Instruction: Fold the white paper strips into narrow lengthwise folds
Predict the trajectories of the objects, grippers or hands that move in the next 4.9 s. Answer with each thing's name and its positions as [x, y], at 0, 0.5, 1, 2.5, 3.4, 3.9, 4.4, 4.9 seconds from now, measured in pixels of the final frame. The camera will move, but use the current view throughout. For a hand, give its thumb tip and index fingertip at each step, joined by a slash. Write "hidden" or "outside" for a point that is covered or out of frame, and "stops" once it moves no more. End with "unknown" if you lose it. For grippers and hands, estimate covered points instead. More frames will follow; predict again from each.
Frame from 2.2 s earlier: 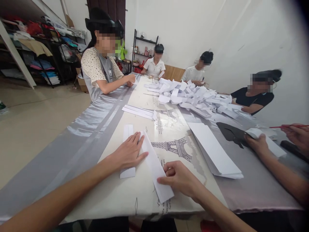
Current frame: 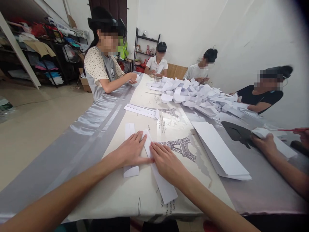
white paper strip: [158, 168] [159, 166] [157, 166] [157, 166] [158, 166] [157, 137] [155, 143] [157, 141]
left hand: [154, 161]/[148, 136] [154, 159]/[147, 135] [155, 157]/[150, 137] [152, 150]/[152, 134] [153, 151]/[151, 131] [146, 138]/[139, 137] [145, 141]/[142, 140] [138, 135]/[133, 141]
right hand: [158, 155]/[149, 147] [158, 157]/[148, 147] [162, 162]/[151, 150] unknown

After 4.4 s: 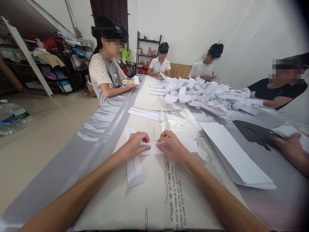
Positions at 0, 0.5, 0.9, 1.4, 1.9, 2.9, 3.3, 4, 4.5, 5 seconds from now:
white paper strip: [161, 148] [163, 146] [159, 147] [158, 146] [161, 129] [171, 166] [172, 166] [172, 165] [170, 159] [168, 163]
left hand: [150, 146]/[147, 145] [143, 140]/[138, 147] [143, 145]/[131, 150] [137, 145]/[133, 155] [145, 136]/[142, 148] [154, 151]/[154, 146] [152, 149]/[154, 144] [152, 149]/[154, 144] [148, 145]/[149, 141] [152, 150]/[150, 142]
right hand: [160, 144]/[158, 145] [181, 142]/[181, 145] [183, 140]/[183, 144] [188, 135]/[193, 142] [195, 119]/[185, 121] [165, 145]/[156, 139] [162, 144]/[155, 138] [160, 145]/[155, 144] [163, 144]/[158, 140] [156, 147]/[149, 140]

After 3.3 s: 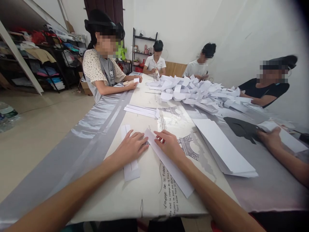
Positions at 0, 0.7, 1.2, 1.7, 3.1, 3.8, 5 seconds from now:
white paper strip: [166, 160] [166, 160] [164, 154] [163, 157] [161, 158] [161, 159] [160, 156]
left hand: [148, 145]/[149, 141] [147, 144]/[150, 140] [143, 141]/[144, 138] [147, 146]/[145, 138] [146, 144]/[141, 142] [146, 144]/[143, 142] [151, 144]/[144, 140]
right hand: [157, 140]/[151, 134] [155, 141]/[150, 140] [157, 140]/[153, 136] [151, 142]/[144, 136] [151, 148]/[142, 132] [149, 149]/[142, 132] [162, 172]/[152, 154]

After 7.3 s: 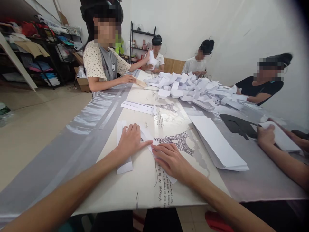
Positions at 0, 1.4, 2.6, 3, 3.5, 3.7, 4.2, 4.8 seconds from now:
white paper strip: [157, 150] [157, 153] [157, 145] [153, 127] [156, 151] [156, 152] [156, 151] [156, 144]
left hand: [151, 139]/[140, 133] [143, 136]/[142, 131] [143, 135]/[135, 121] [143, 130]/[143, 124] [150, 148]/[154, 142] [145, 142]/[147, 136] [150, 145]/[146, 140] [149, 146]/[146, 142]
right hand: [157, 158]/[151, 154] [166, 171]/[156, 163] [153, 143]/[154, 140] [164, 126]/[162, 128] [158, 140]/[151, 145] [158, 138]/[149, 143] [153, 142]/[151, 136] [157, 140]/[151, 138]

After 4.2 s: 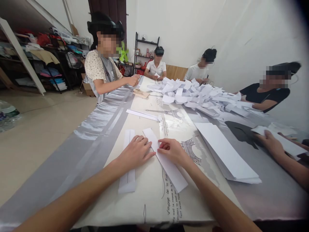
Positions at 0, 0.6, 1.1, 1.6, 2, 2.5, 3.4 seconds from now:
white paper strip: [163, 159] [163, 152] [165, 156] [166, 155] [165, 157] [167, 162] [164, 161]
left hand: [157, 153]/[152, 147] [156, 153]/[152, 149] [153, 151]/[152, 150] [156, 160]/[159, 148] [156, 161]/[159, 150] [150, 161]/[156, 151] [145, 152]/[151, 151]
right hand: [159, 149]/[158, 143] [164, 148]/[158, 145] [162, 162]/[154, 148] [168, 152]/[162, 148] [167, 165]/[159, 148] [166, 152]/[157, 154] [163, 159]/[152, 149]

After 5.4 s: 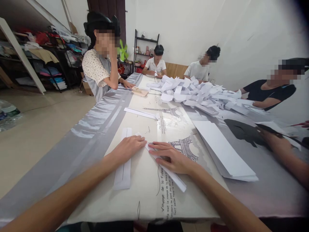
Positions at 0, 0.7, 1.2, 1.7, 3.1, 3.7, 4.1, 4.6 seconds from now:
right hand: [158, 160]/[147, 153] [157, 159]/[148, 154] [157, 159]/[147, 153] [161, 168]/[153, 157] [178, 194]/[164, 176] [188, 199]/[168, 183] [198, 216]/[179, 191] [174, 172]/[161, 159]

